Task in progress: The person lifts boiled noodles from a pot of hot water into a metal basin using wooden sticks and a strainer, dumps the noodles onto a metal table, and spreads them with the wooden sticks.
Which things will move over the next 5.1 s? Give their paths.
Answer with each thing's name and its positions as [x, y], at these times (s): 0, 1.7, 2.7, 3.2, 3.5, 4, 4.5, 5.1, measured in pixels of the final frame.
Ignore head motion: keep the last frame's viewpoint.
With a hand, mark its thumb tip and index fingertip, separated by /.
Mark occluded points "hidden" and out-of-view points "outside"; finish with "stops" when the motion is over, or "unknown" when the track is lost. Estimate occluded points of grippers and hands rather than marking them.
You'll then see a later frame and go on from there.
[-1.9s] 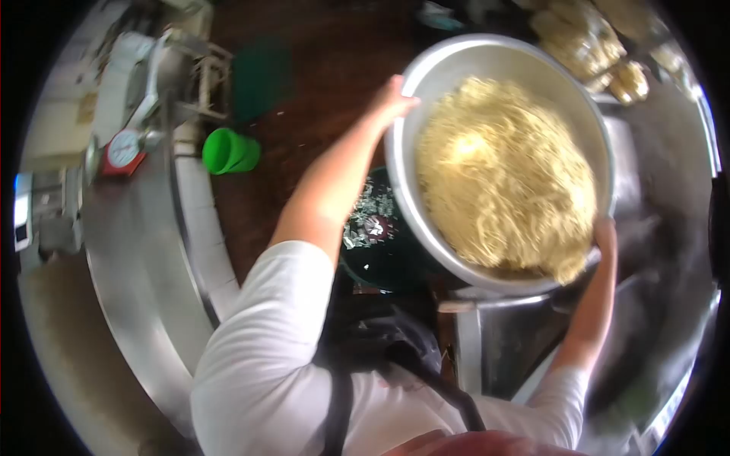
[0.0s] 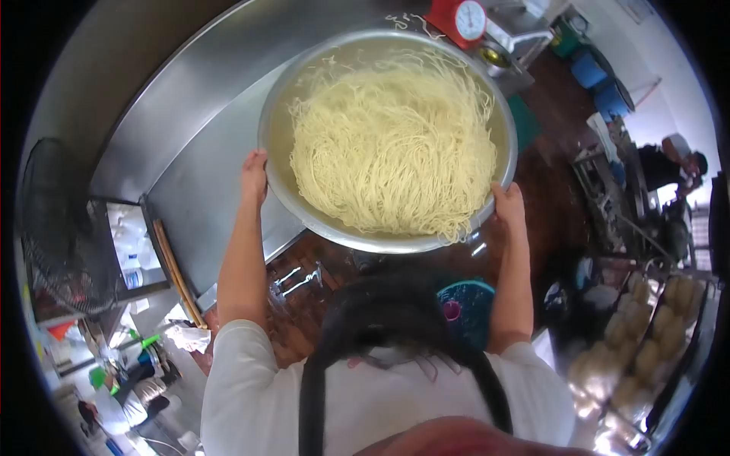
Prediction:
large metal basin: [388, 140] [420, 112] [531, 374] [524, 379] [527, 392] stops
pile of yellow noodles: [394, 154] [283, 134] stops
wooden stick: [175, 276] [175, 276] [175, 276] [175, 276] [175, 276] [175, 276] [175, 276] [192, 278]
left hand: [262, 152]/[268, 149] [344, 196]/[357, 195] [539, 358]/[543, 347] [478, 341]/[484, 322] [368, 286]/[370, 271] [348, 307]/[349, 296] [345, 303]/[346, 290] [197, 291]/[191, 290]
right hand: [493, 184]/[497, 192] outside [511, 445]/[513, 443] [495, 443]/[492, 444] [513, 421]/[513, 416] [469, 372]/[467, 373] [471, 359]/[468, 360] [303, 258]/[303, 244]

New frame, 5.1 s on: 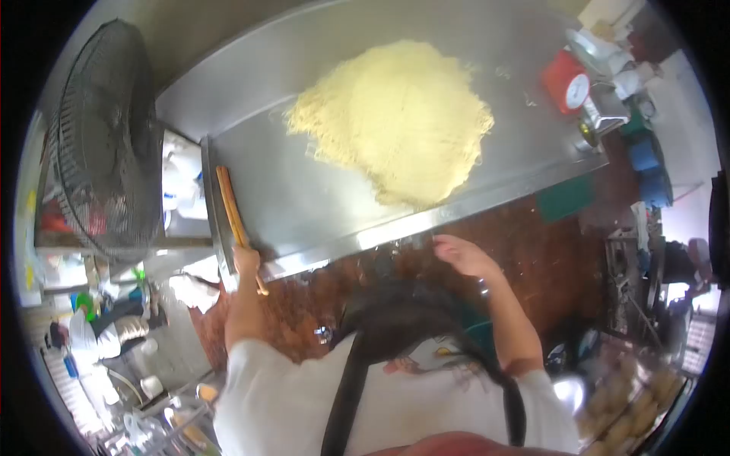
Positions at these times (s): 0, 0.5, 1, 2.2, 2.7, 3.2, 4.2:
pile of yellow noodles: [397, 120] [397, 120] [397, 120] [397, 120] [420, 115] [474, 115] [454, 119]
wooden stick: [237, 230] [294, 225] [295, 186] [415, 134] [454, 131] [511, 119] [451, 134]
wooden stick: [243, 228] [334, 184] [466, 135] [576, 120] [512, 112] [591, 124] [522, 104]
left hand: [250, 250]/[241, 246] [303, 248]/[302, 240] [300, 238]/[288, 215] [487, 153]/[462, 129] [502, 119]/[485, 113] [543, 125]/[528, 107] [479, 131]/[465, 115]
right hand: [438, 257]/[435, 241] [336, 207]/[347, 203] [494, 175]/[494, 169] [613, 144]/[605, 135] [527, 95]/[529, 102] [597, 130]/[596, 127] [530, 108]/[522, 99]

